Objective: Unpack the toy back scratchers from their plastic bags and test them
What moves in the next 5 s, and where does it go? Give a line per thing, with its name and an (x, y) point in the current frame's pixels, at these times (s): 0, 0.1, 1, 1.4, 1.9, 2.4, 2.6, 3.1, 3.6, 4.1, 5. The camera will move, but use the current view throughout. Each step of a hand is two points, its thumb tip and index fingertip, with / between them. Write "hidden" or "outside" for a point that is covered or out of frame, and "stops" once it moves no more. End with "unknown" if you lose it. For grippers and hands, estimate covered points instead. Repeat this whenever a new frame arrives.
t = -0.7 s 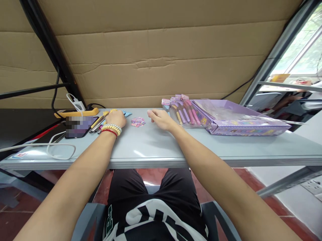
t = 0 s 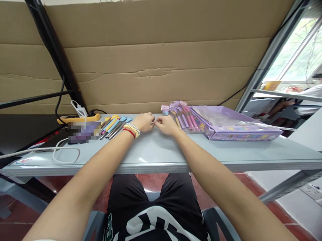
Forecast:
blue toy back scratcher: (167, 115) (167, 115) (168, 119) (167, 119) (149, 117) (155, 130) (154, 124) (141, 110) (143, 111) (145, 111) (161, 104)
clear plastic bag with pink header: (167, 114) (167, 114) (168, 120) (167, 120) (147, 117) (155, 130) (153, 123) (135, 108) (137, 109) (138, 108) (120, 103)
left hand: (154, 124)/(153, 123) (152, 122)/(152, 121) (143, 123)/(141, 125) (146, 127)/(142, 127) (151, 111)/(150, 119) (161, 125)/(154, 129) (158, 118)/(152, 124) (140, 104)/(140, 110) (145, 105)/(145, 110) (133, 101)/(134, 104) (104, 105)/(106, 103)
right hand: (156, 123)/(157, 127) (157, 123)/(157, 125) (166, 122)/(170, 124) (167, 126)/(170, 126) (153, 127)/(160, 131) (164, 112)/(168, 108) (164, 115)/(167, 113) (161, 122)/(161, 124) (160, 120)/(161, 122) (162, 125)/(164, 126) (176, 109)/(178, 112)

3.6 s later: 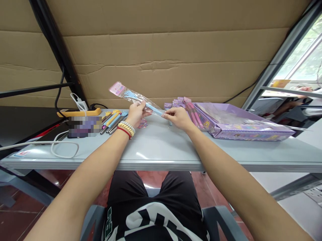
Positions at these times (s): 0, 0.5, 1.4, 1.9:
blue toy back scratcher: (145, 105) (147, 105) (164, 98) (197, 84)
clear plastic bag with pink header: (139, 101) (140, 101) (121, 96) (147, 127)
left hand: (147, 100)/(147, 105) (134, 95)/(135, 98) (104, 98)/(106, 96) (152, 105)/(149, 107)
right hand: (162, 115)/(163, 118) (165, 121)/(167, 122) (180, 105)/(182, 108) (179, 107)/(184, 105)

